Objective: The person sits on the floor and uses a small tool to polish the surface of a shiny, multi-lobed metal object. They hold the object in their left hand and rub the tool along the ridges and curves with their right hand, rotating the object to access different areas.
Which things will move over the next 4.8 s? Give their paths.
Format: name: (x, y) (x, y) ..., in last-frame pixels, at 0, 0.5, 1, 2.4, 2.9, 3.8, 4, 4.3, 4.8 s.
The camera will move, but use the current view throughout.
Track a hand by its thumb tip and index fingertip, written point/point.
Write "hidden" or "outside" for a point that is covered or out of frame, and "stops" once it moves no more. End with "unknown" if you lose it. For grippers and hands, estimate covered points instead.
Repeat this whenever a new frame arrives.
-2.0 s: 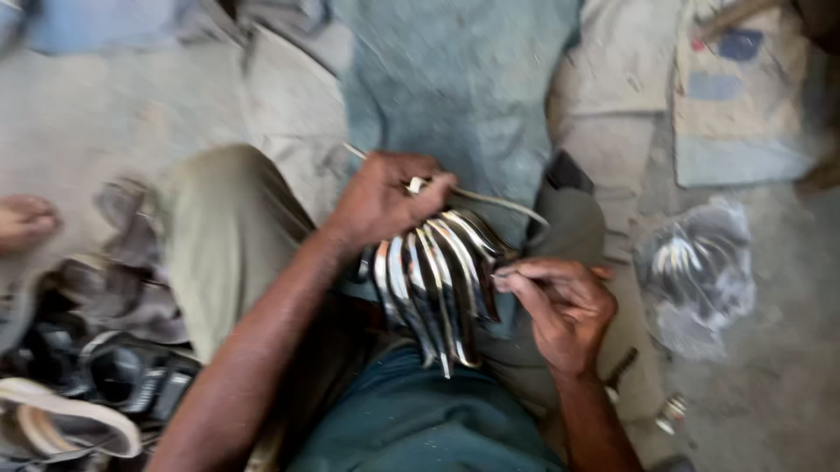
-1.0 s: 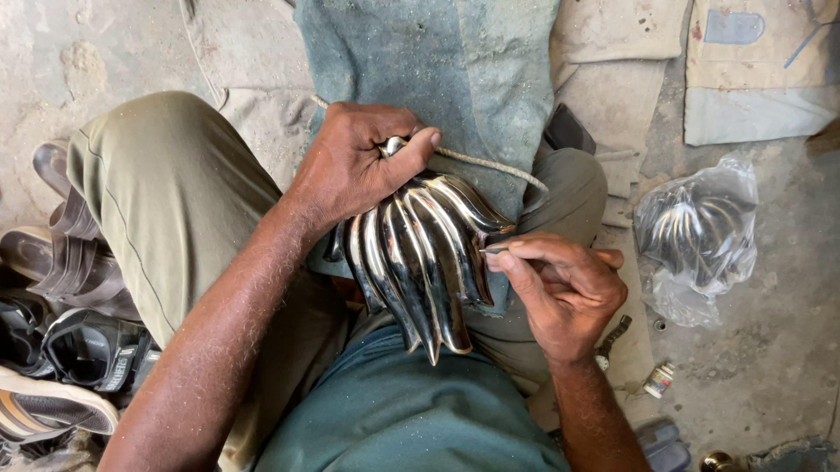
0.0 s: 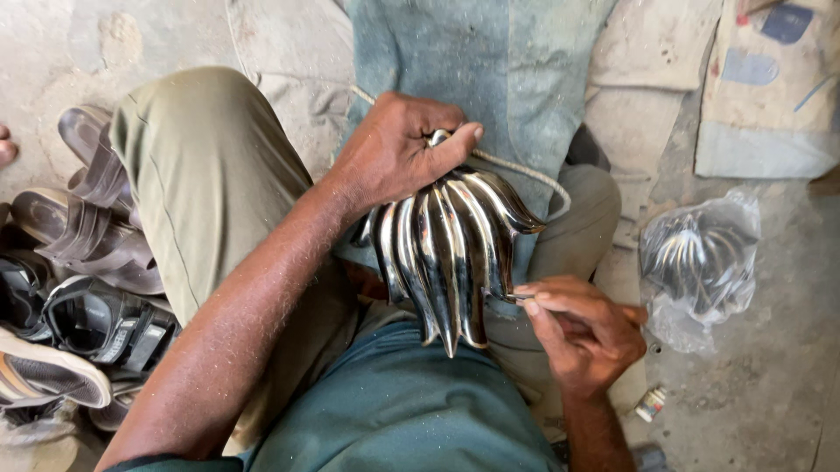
shiny multi-lobed metal ornament: (444, 241) (434, 248) (419, 242) (418, 250) (420, 253) (397, 250) stops
small wooden-handled polishing tool: (572, 305) (591, 232) (552, 194) (533, 209) (537, 230) (517, 240) (513, 242) (511, 247) (504, 294)
left hand: (476, 131)/(452, 154) (504, 140)/(460, 163) (491, 130)/(476, 147) (483, 140)/(477, 150) (481, 143)/(477, 151) (456, 135)/(455, 145) (454, 136)/(447, 148) (455, 129)/(452, 140) (449, 134)/(451, 142)
right hand: (530, 299)/(544, 293) (542, 240)/(574, 209) (500, 208)/(511, 186) (487, 219)/(493, 204) (489, 235)/(497, 222) (474, 243)/(476, 230) (467, 241)/(466, 229) (467, 246)/(467, 235) (464, 279)/(477, 268)

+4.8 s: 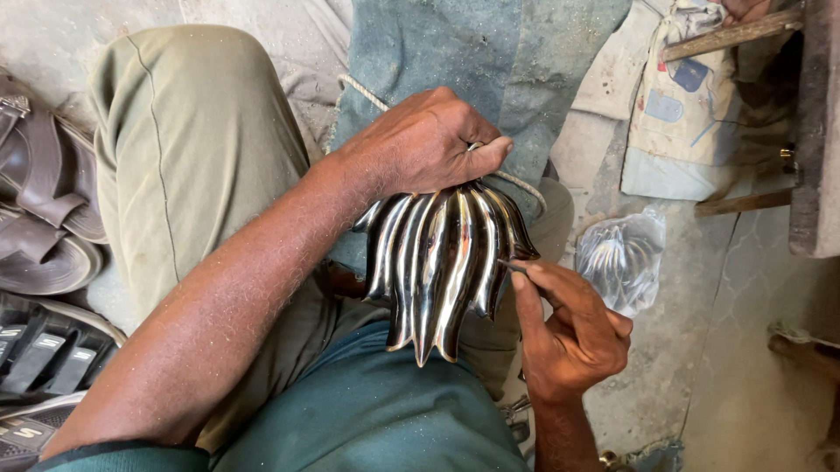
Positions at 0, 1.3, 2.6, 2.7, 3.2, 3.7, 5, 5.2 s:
shiny multi-lobed metal ornament: (440, 249) (436, 252) (431, 251) (431, 251) (440, 257) (465, 264) stops
small wooden-handled polishing tool: (562, 291) (556, 303) (535, 346) (534, 346) (602, 316) (599, 229) (587, 226) (587, 231)
left hand: (508, 144)/(495, 150) (503, 147)/(492, 149) (493, 150)/(480, 154) (495, 151)/(484, 154) (511, 161)/(472, 175) (553, 188)/(502, 192) (539, 183)/(494, 189) (542, 181)/(497, 188)
right hand: (518, 277)/(538, 268) (510, 284)/(525, 277) (487, 321)/(497, 319) (485, 323)/(496, 323) (556, 305)/(574, 298) (545, 237)/(567, 226) (537, 235)/(553, 220) (540, 240)/(555, 227)

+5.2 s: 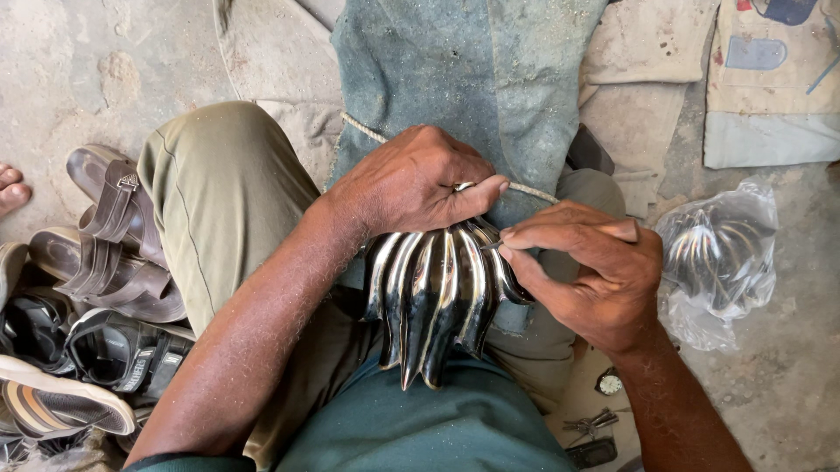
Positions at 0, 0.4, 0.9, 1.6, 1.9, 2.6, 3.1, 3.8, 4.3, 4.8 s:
small wooden-handled polishing tool: (558, 239) (569, 277) (562, 283) (564, 295) (567, 293) (567, 306) (564, 319) (564, 328) (602, 336) (566, 278)
left hand: (507, 189)/(475, 198) (504, 189)/(468, 197) (502, 190)/(470, 199) (500, 189)/(468, 198) (501, 189)/(465, 199) (501, 184)/(460, 197) (499, 183)/(456, 194) (496, 180)/(457, 191) (392, 189)/(370, 204) (345, 204)/(341, 224)
right hand: (509, 253)/(516, 239) (518, 275)/(530, 263) (509, 278)/(516, 266) (511, 287)/(519, 282) (513, 285)/(522, 280) (514, 297)/(526, 292) (510, 308)/(520, 304) (519, 312)/(526, 315) (550, 323)/(566, 326) (527, 266)/(545, 255)

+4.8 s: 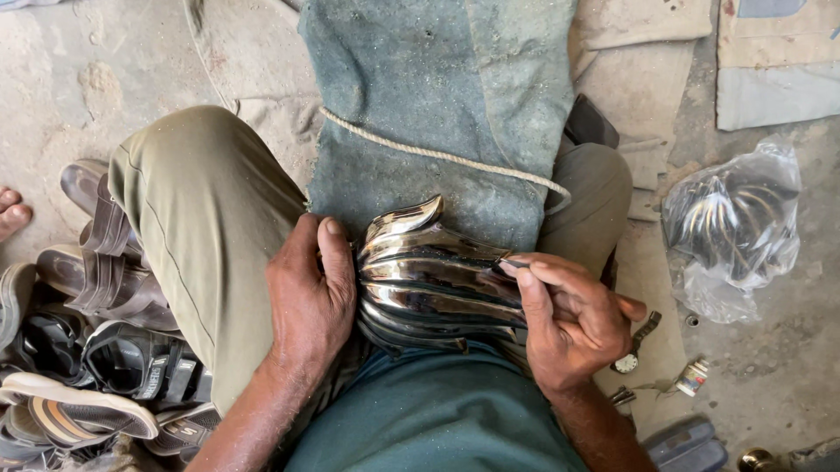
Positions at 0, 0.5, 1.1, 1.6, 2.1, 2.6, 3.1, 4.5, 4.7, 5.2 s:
shiny multi-lobed metal ornament: (427, 281) (422, 277) (423, 281) (420, 283) (419, 283) (428, 285) (435, 287) (383, 233) (385, 231) (395, 237)
small wooden-handled polishing tool: (571, 285) (572, 282) (570, 290) (563, 289) (556, 297) (607, 288) (613, 290) (547, 303) (526, 303) (520, 298)
left hand: (333, 222)/(332, 241) (333, 212)/(333, 228) (329, 222)/(334, 241) (324, 223)/(329, 237) (326, 223)/(330, 235) (341, 213)/(341, 235) (352, 208)/(353, 235) (376, 100)/(364, 133) (375, 96)/(355, 133) (381, 107)/(369, 151)
right hand: (529, 273)/(547, 261) (526, 267)/(539, 258) (525, 272)/(537, 263) (517, 271)/(528, 263) (509, 279)/(520, 274) (578, 274)/(585, 263) (568, 280)/(578, 274) (507, 305)/(519, 287) (486, 302)/(497, 292) (485, 298)/(497, 289)

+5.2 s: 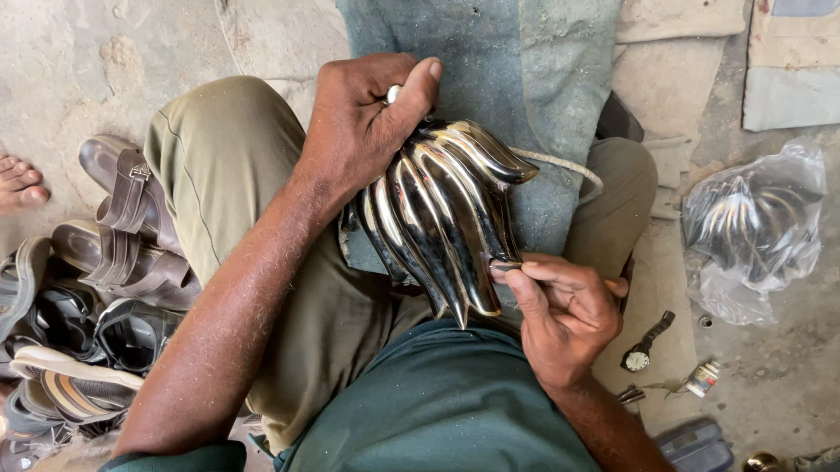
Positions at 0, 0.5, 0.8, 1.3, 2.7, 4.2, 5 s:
shiny multi-lobed metal ornament: (436, 207) (441, 207) (443, 208) (444, 209) (444, 209) (442, 214) (415, 219)
small wooden-handled polishing tool: (558, 275) (558, 280) (563, 278) (564, 277) (578, 288) (573, 300) (528, 179)
left hand: (433, 69)/(412, 118) (437, 67)/(418, 114) (439, 70)/(428, 107) (438, 71)/(431, 104) (437, 69)/(432, 106) (434, 75)/(420, 116) (431, 77)/(427, 98)
right hand: (521, 275)/(534, 266) (518, 279)/(535, 267) (521, 277)/(534, 268) (522, 277)/(535, 267) (530, 305)/(547, 298) (519, 308)/(531, 304) (471, 190)/(477, 173)

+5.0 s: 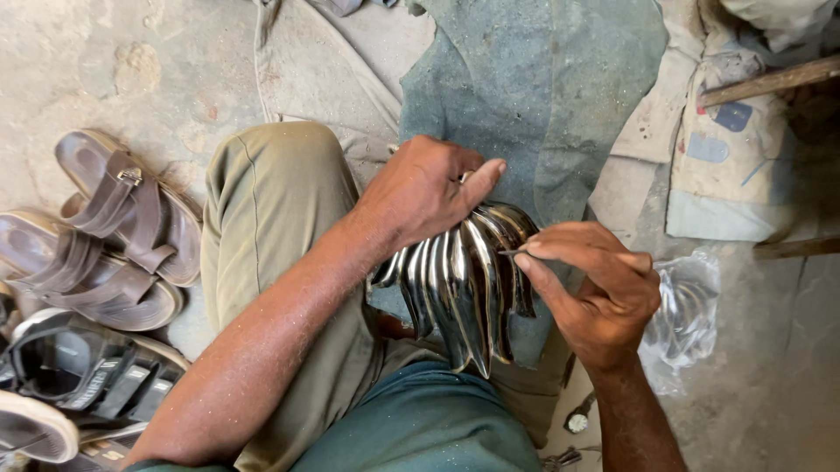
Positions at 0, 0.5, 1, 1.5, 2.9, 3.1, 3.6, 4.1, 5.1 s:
shiny multi-lobed metal ornament: (462, 273) (447, 275) (449, 279) (453, 287) (459, 293) (460, 294) (464, 294) (454, 287) (446, 191)
small wooden-handled polishing tool: (574, 257) (546, 229) (531, 224) (535, 225) (547, 281) (553, 286) (559, 302) hidden (503, 225)
left hand: (503, 168)/(484, 179) (490, 166)/(475, 190) (488, 161)/(468, 190) (489, 164)/(471, 194) (490, 174)/(471, 204) (491, 174)/(470, 203) (493, 175)/(472, 202) (480, 176)/(456, 197) unknown
right hand: (522, 257)/(536, 246) (501, 241)/(507, 221) (489, 233)/(491, 219) (493, 238)/(495, 225) (508, 278)/(515, 270) (511, 284)/(520, 277) (518, 300)/(528, 295) (505, 129)/outside (468, 218)/(498, 214)

